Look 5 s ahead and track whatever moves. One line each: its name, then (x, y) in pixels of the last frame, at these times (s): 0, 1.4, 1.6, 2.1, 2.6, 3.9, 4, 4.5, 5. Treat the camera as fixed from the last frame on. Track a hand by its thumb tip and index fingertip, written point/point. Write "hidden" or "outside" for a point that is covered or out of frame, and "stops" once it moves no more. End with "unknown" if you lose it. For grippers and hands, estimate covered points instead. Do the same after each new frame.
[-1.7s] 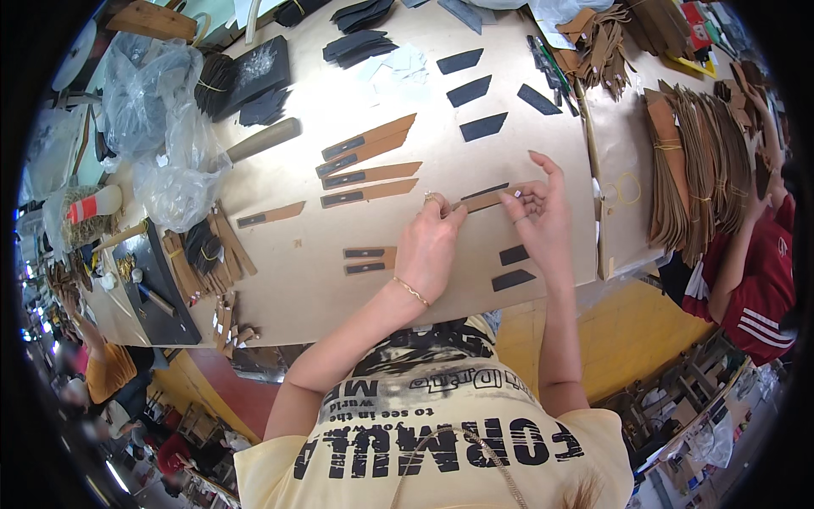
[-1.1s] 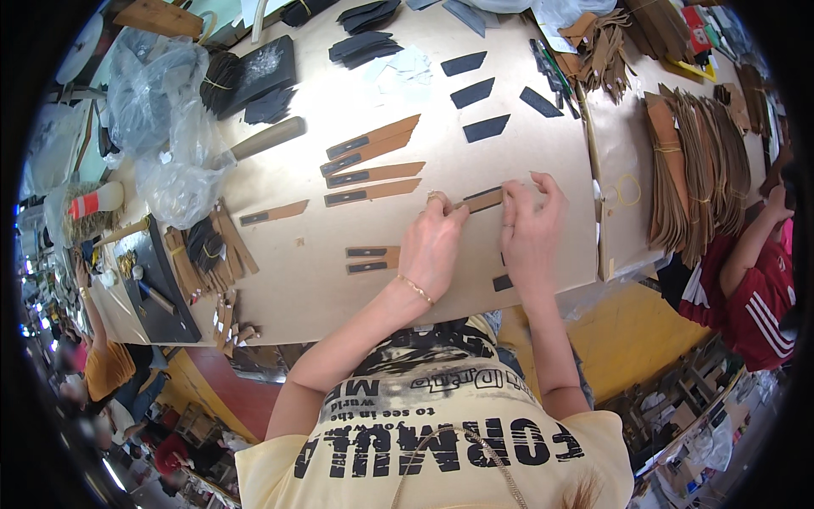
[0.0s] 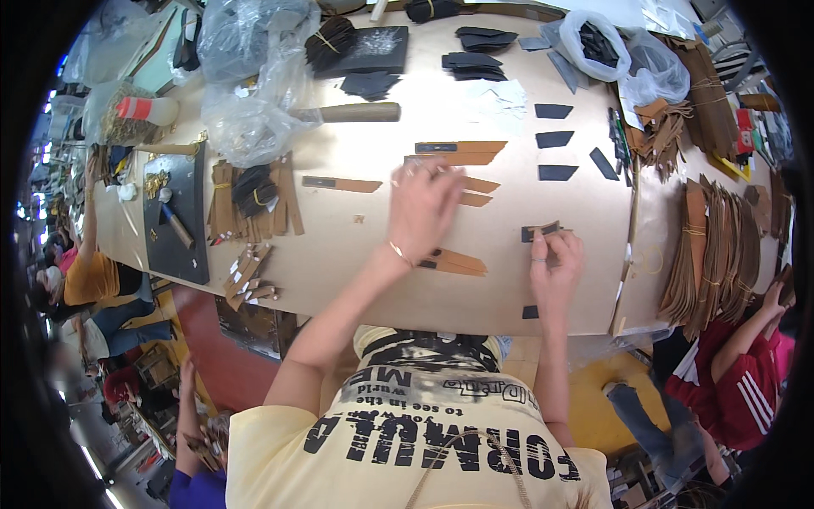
brown leather strip: (549, 230) (541, 233) (536, 233) (533, 227) (530, 249) hidden hidden hidden hidden
black slanted leather piece: (557, 172) (557, 172) (557, 172) (557, 172) (557, 172) (557, 172) (557, 172) (553, 170) (553, 189)
left hand: (462, 189)/(461, 176) (517, 249)/(520, 239) (506, 251)/(513, 242) (513, 250)/(523, 224) (507, 251)/(501, 244) (428, 260)/(443, 245) (426, 258)/(442, 243) (431, 259)/(442, 245) (450, 250)/(447, 243)
right hand: (536, 238)/(540, 242) (532, 243)/(533, 240) (522, 251)/(529, 237) (540, 241)/(548, 226) (532, 252)/(541, 242) (487, 290)/(489, 280) (476, 295)/(477, 285) (537, 201)/(553, 172) (551, 210)/(560, 183)

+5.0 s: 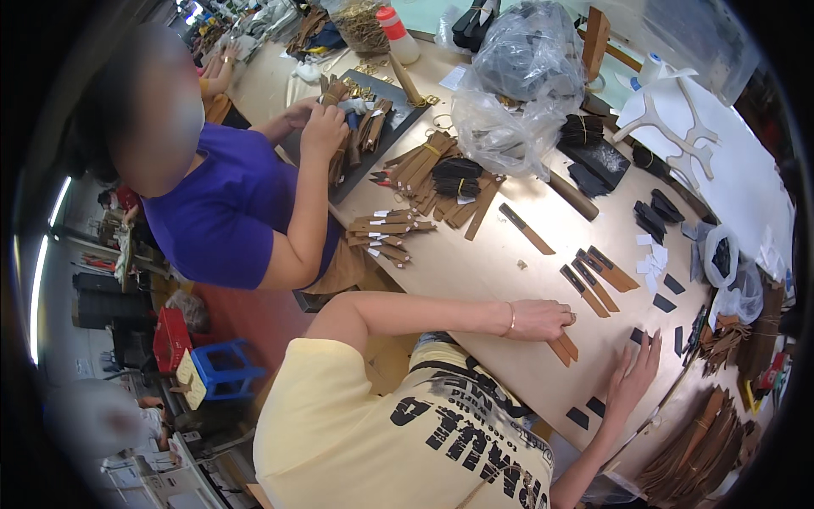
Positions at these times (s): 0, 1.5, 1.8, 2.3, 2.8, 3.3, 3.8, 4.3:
brown leather strip: (566, 341) (586, 369) (598, 367) (603, 362) (604, 363) (605, 361) stops
black slanted leather piece: (640, 337) (614, 362) stops
left hand: (546, 334)/(546, 328) (585, 371)/(589, 366) (592, 364)/(595, 357) (594, 354)/(591, 350) (593, 354)/(589, 350) (593, 350)/(590, 348) (591, 356)/(599, 351) (574, 360)/(595, 349)
right hand: (627, 352)/(644, 337) (599, 382)/(603, 377) (606, 377)/(624, 366) (610, 372)/(630, 366) (611, 372)/(630, 370) (611, 371)/(626, 373) (608, 370)/(624, 372) (617, 379)/(636, 379)

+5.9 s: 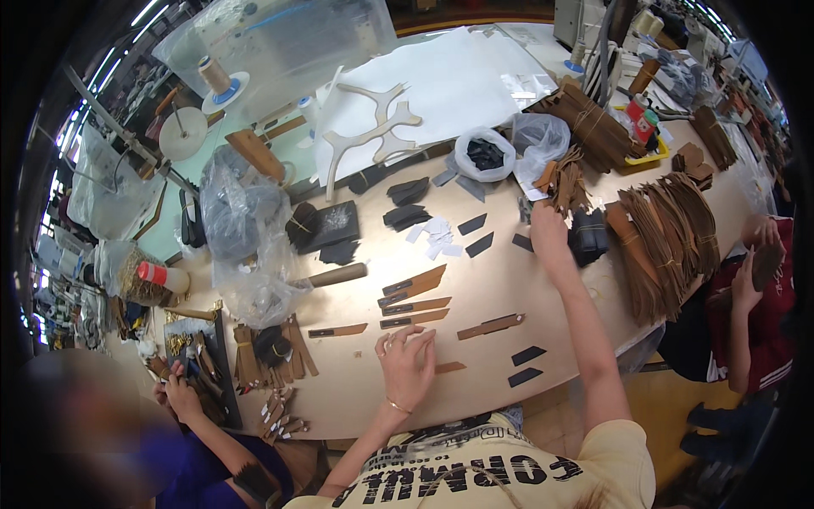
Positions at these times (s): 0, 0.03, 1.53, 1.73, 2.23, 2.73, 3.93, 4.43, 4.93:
green pen: (528, 206) (528, 206) (527, 274) (526, 275) (538, 271) (534, 272) (524, 270) stops
left hand: (433, 343)/(434, 333) (430, 340)/(431, 330) (489, 294)/(489, 283) (489, 294)/(488, 283) (494, 284)/(489, 282) (488, 275)/(481, 263) (473, 294)/(475, 273) (476, 289)/(473, 279) (477, 281)/(472, 280)
right hand: (540, 219)/(540, 217) (539, 218)/(540, 217) (503, 265)/(518, 271) (503, 267)/(514, 272) (520, 260)/(531, 268) (510, 262)/(523, 270) (497, 262)/(506, 266) (501, 258)/(509, 260) (516, 271)/(534, 254)

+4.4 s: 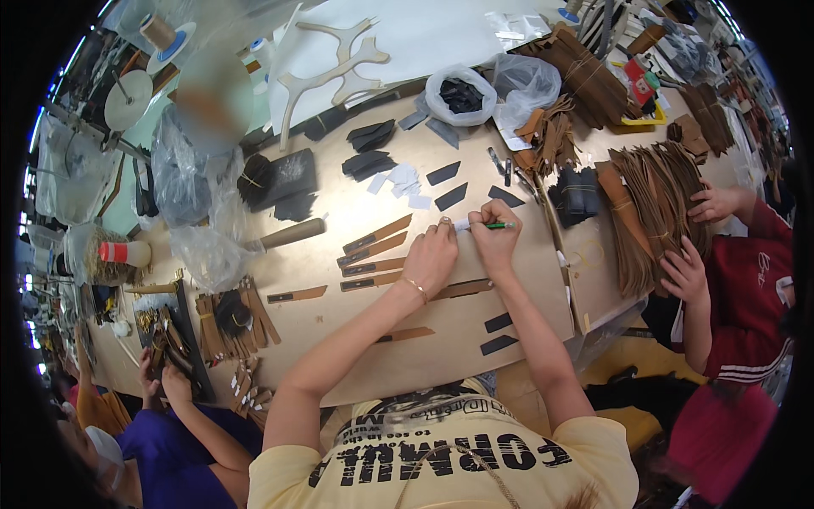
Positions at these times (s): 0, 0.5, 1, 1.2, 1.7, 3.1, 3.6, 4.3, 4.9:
green pen: (496, 225) (502, 224) (510, 254) (510, 254) (510, 254) (510, 254) (510, 254) (510, 254) (499, 227)
small white paper label: (462, 225) (459, 222) (553, 229) (581, 225) (575, 246) (585, 210) (590, 206) (598, 201) (600, 204)
small white paper label: (420, 202) (420, 202) (420, 202) (420, 202) (420, 202) (420, 202) (420, 202) (420, 202) (432, 218)
banded bundle of black leather pieces: (575, 196) (575, 196) (575, 196) (575, 196) (575, 196) (586, 205) (583, 208) (590, 209) (582, 208)
left hand: (447, 244)/(444, 233) (448, 235)/(443, 233) (528, 238)/(543, 231) (550, 229)/(569, 226) (528, 182)/(535, 175) (573, 203)/(573, 198) (569, 201)/(567, 198) (567, 219)/(573, 209) (431, 233)/(428, 225)
right hand: (475, 212)/(485, 215) (493, 228)/(512, 210) (557, 237)/(554, 228) (570, 241)/(566, 239) (562, 253)/(567, 258) (586, 212)/(601, 200) (584, 211)/(602, 196) (602, 203)/(615, 205) (496, 249)/(508, 232)

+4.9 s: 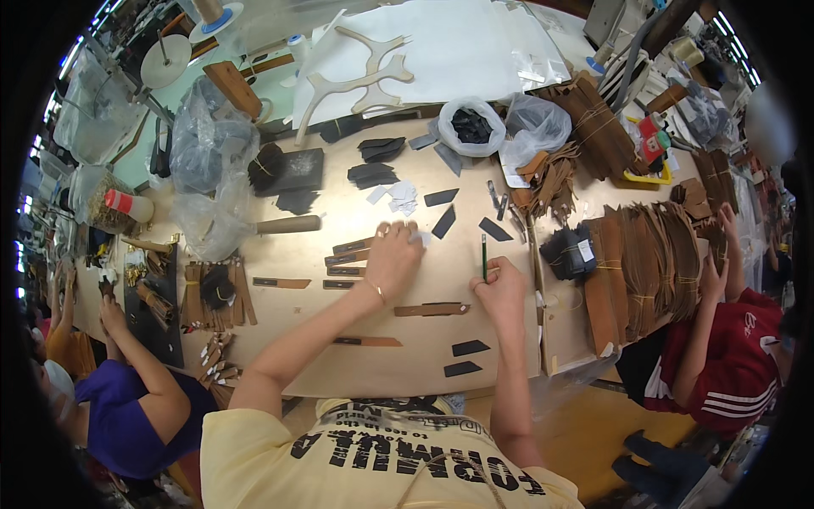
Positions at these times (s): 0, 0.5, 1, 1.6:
green pen: (485, 257) (476, 246) (470, 256) (464, 259)
small white paper label: (422, 237) (425, 243) (437, 252) (436, 252)
left hand: (419, 252)/(419, 243) (406, 267)/(415, 242) (439, 290)/(431, 258) (440, 290)/(432, 261)
right hand: (478, 278)/(493, 264) (446, 234)/(464, 243) (450, 243)/(460, 251) (451, 245)/(458, 253)

